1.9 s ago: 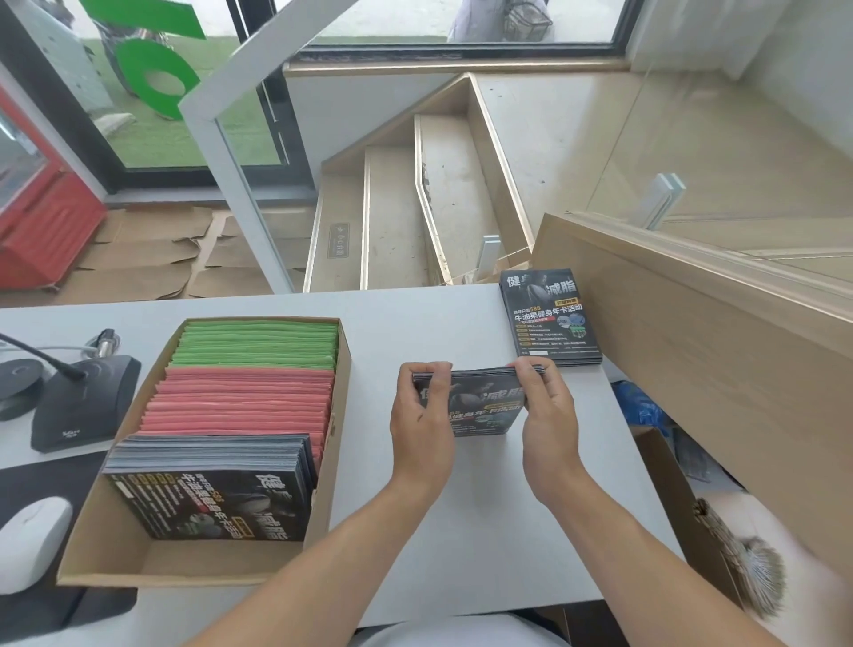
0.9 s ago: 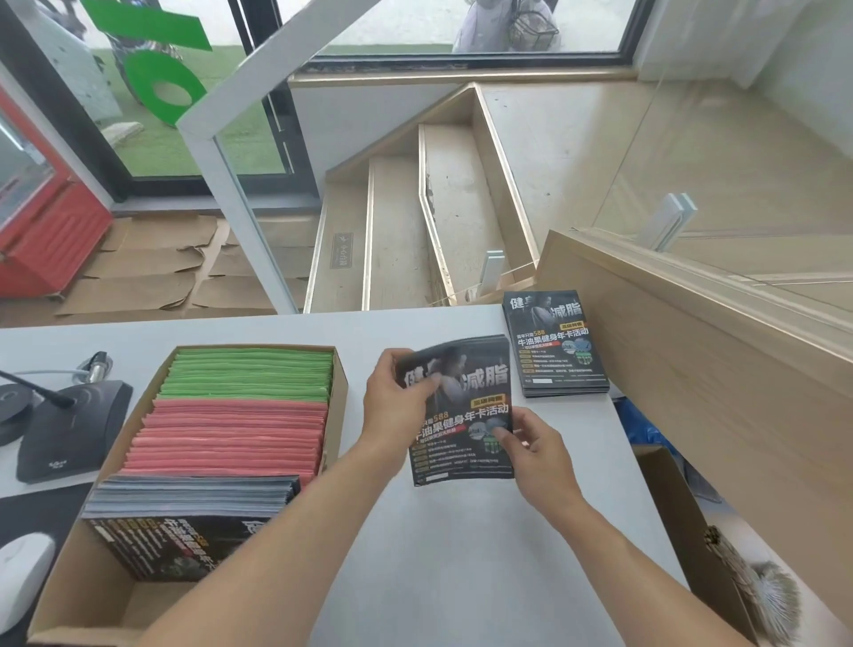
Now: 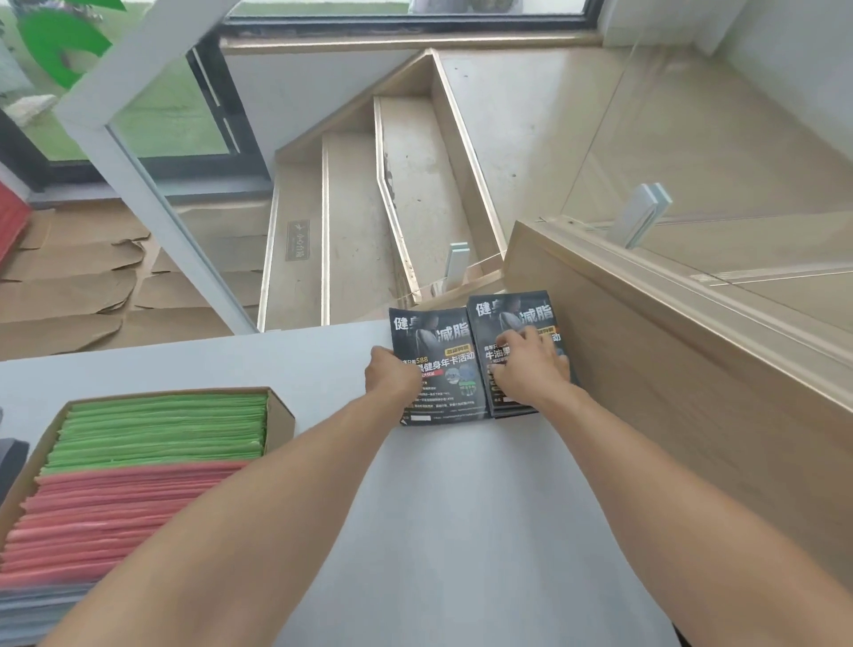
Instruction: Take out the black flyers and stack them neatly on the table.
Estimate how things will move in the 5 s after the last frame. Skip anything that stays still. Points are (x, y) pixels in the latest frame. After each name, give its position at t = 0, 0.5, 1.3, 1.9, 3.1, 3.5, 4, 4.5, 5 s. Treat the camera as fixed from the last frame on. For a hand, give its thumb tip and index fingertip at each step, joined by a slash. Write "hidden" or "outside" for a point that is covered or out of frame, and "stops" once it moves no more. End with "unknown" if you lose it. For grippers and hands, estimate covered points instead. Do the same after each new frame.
left hand: (406, 372)/(396, 359) (432, 381)/(389, 354) (296, 465)/(294, 429) outside/(91, 579) outside/(94, 619) outside outside/(93, 643) outside outside
right hand: (491, 363)/(499, 340) (482, 378)/(501, 340) (358, 438)/(348, 421) outside/(157, 587) outside outside/(169, 644) outside outside outside

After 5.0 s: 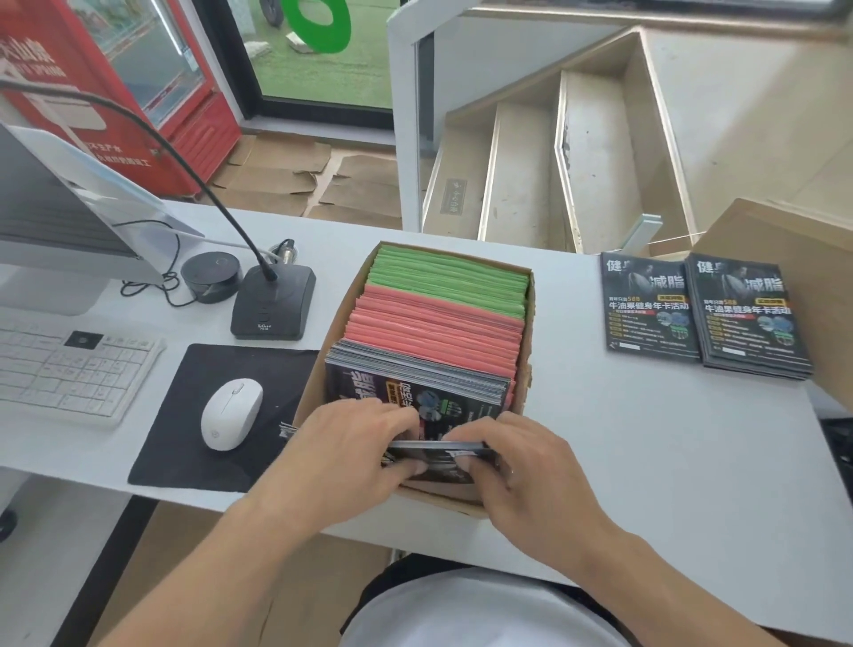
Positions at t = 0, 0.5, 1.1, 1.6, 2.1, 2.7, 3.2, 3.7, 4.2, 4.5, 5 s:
bundle of black flyers: (416, 456) (575, 354) (680, 397) (679, 397) (670, 368) (655, 278) (649, 303) (661, 299) stops
bundle of black flyers: (413, 398) (413, 398) (413, 398) (413, 398) (413, 398) (413, 398) (413, 398) (413, 398) (413, 398) (433, 422) (415, 443)
left hand: (429, 461)/(410, 451) (564, 324)/(565, 328) (681, 395)/(656, 380) (667, 405)/(670, 391) (649, 350)/(647, 355) (624, 270)/(616, 259) (628, 296)/(608, 291) (647, 288)/(602, 256) (415, 352)/(427, 322) (429, 407)/(417, 353) (414, 450)/(407, 402)
right hand: (470, 459)/(449, 440) (624, 343)/(617, 321) (718, 409)/(709, 385) (711, 406)/(695, 375) (707, 372)/(700, 355) (720, 304)/(716, 281) (711, 320)/(707, 294) (710, 318)/(712, 293) (493, 398)/(472, 370) (481, 435)/(469, 382) (479, 461)/(453, 428)

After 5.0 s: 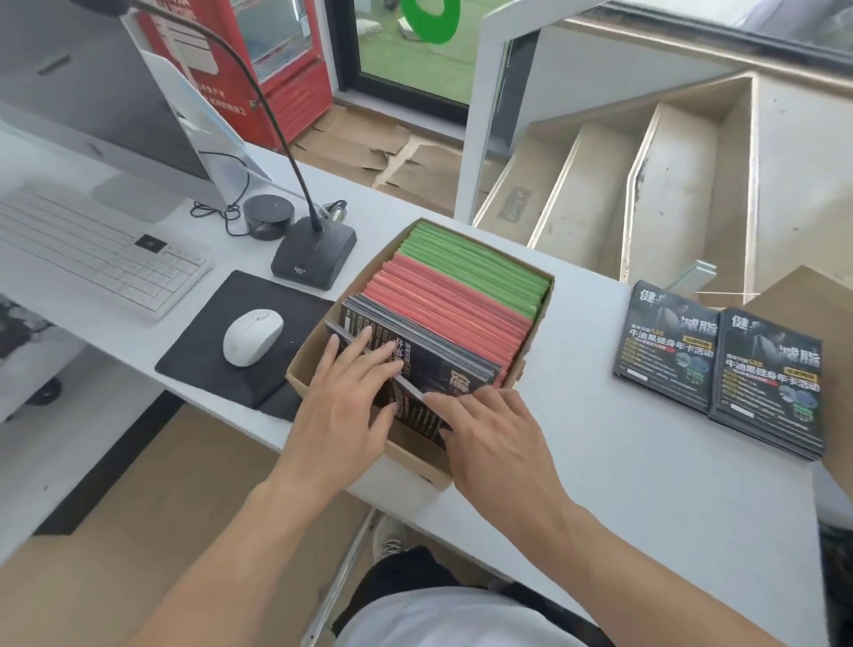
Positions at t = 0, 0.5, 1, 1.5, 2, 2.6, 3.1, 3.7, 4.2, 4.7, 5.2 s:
bundle of black flyers: (397, 398) (452, 363) (659, 373) (700, 430) (666, 378) (680, 413) (666, 415) (675, 324) (678, 329) (677, 342) (670, 341)
left hand: (395, 405)/(400, 361) (449, 356)/(428, 365) (635, 347)/(636, 347) (711, 422)/(671, 403) (646, 351)/(645, 347) (643, 413)/(647, 382) (640, 417)/(640, 406) (639, 306)/(629, 295) (646, 312)/(643, 296) (662, 326)/(628, 295) (619, 295)/(630, 271)
right hand: (450, 432)/(435, 395) (500, 338)/(517, 310) (684, 392)/(689, 370) (723, 413)/(730, 400) (701, 413)/(709, 413) (706, 414)/(716, 394) (682, 424)/(683, 406) (699, 327)/(709, 317) (726, 351)/(738, 340) (724, 359)/(738, 341) (682, 337)/(686, 317)

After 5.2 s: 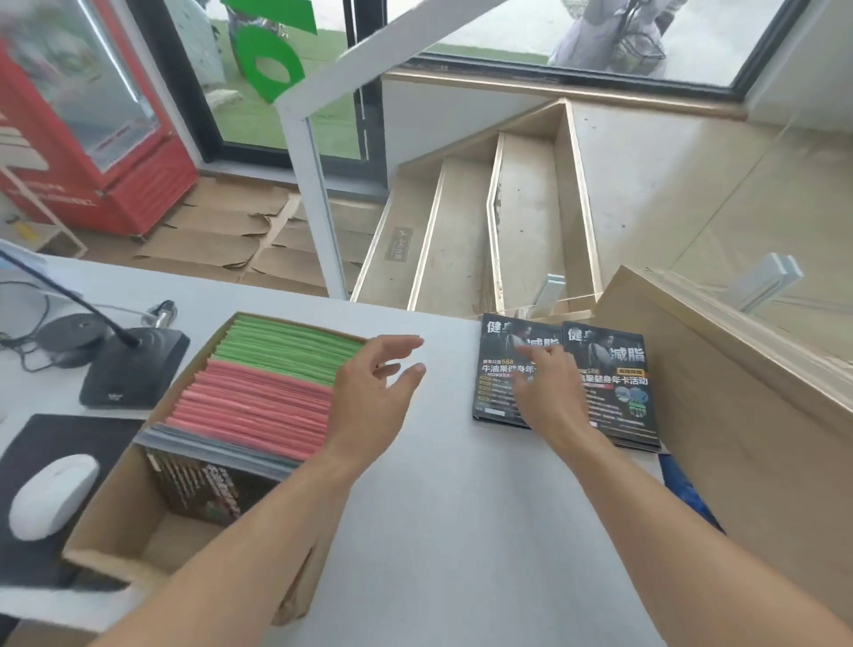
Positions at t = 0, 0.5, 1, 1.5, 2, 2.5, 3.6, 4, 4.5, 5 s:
bundle of black flyers: (211, 487) (211, 487) (193, 537) (185, 545) (153, 541) (492, 462) (500, 468) (507, 376) (509, 355) (526, 362)
left hand: (420, 364)/(422, 339) (220, 498)/(221, 437) (218, 532)/(196, 460) (205, 554)/(201, 501) (177, 507)/(188, 490) (464, 461)/(462, 448) (469, 469)/(471, 446) (471, 362)/(468, 346) (484, 342)/(480, 327) (516, 354)/(494, 334)
right hand: (515, 371)/(517, 349) (272, 515)/(268, 457) (250, 559)/(263, 473) (269, 559)/(245, 519) (244, 461)/(277, 419) (519, 466)/(517, 467) (526, 478)/(520, 449) (531, 375)/(532, 367) (570, 378)/(580, 365) (568, 379)/(580, 365)

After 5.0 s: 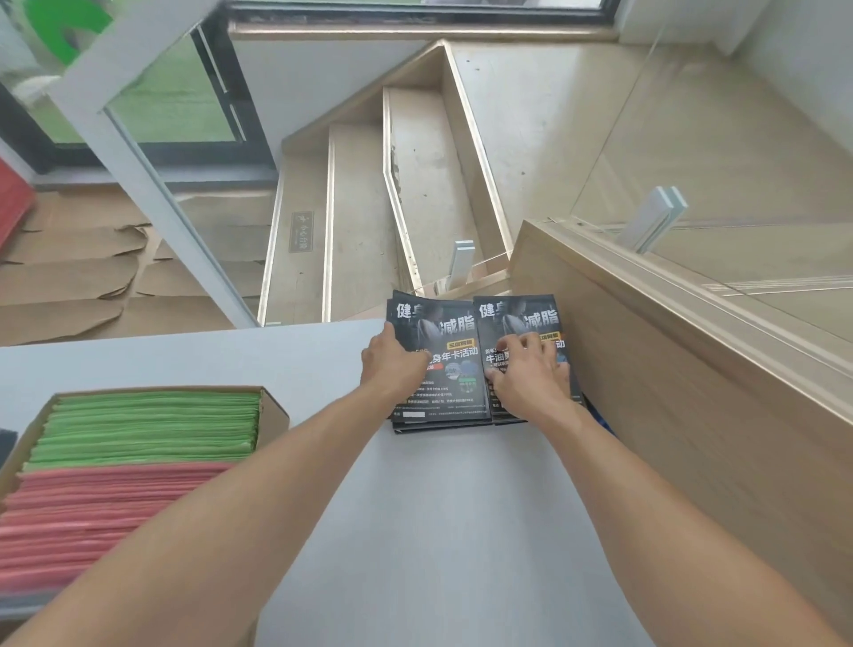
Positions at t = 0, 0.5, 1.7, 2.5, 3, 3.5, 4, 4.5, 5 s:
left hand: (429, 352)/(403, 332) (426, 354)/(397, 336) (424, 426)/(400, 345) (114, 520)/(94, 472) outside/(30, 601) outside/(37, 623) outside/(51, 611) outside outside
right hand: (489, 364)/(499, 345) (489, 364)/(499, 345) (463, 316)/(469, 308) (244, 496)/(224, 472) outside/(152, 588) outside/(148, 609) outside/(147, 618) outside outside/(170, 512)

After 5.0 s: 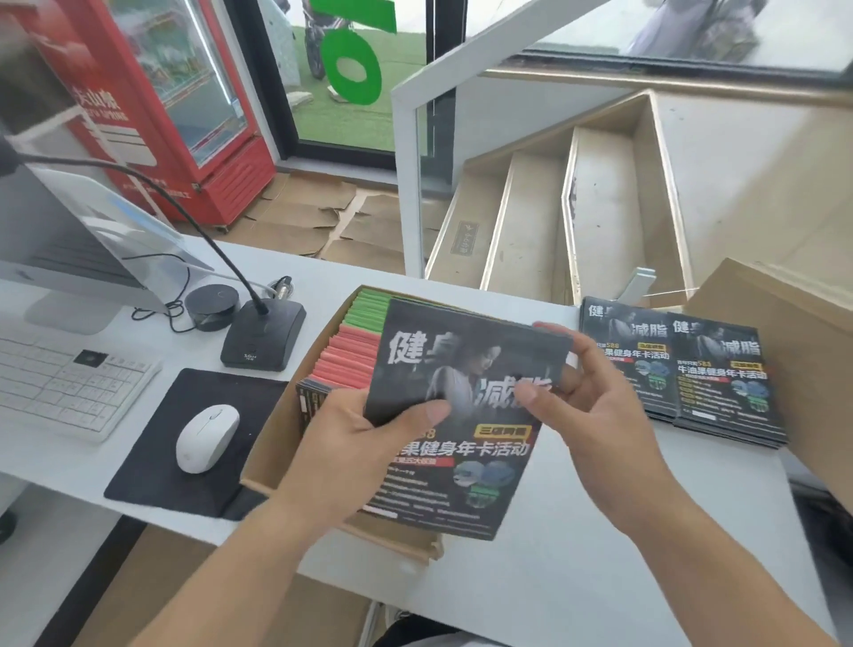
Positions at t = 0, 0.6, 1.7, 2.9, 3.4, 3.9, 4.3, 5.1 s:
bundle of black flyers: (456, 419) (652, 446) (658, 350) (634, 356) (633, 349) (631, 356) stops
bundle of black flyers: (312, 404) (312, 404) (312, 404) (312, 404) (312, 404) (312, 404) (401, 458) (455, 446)
left hand: (451, 405)/(448, 404) (616, 447)/(625, 436) (605, 336)/(597, 318) (601, 399)/(590, 367) (607, 381)/(574, 324) (421, 433)/(417, 392) (417, 472)/(410, 397) (456, 382)/(457, 364)
right hand: (512, 393)/(533, 334) (663, 451)/(666, 422) (671, 348)/(678, 337) (625, 309)/(624, 300) (631, 311)/(614, 278) (457, 422)/(441, 402) (434, 462)/(423, 435) (519, 411)/(518, 379)

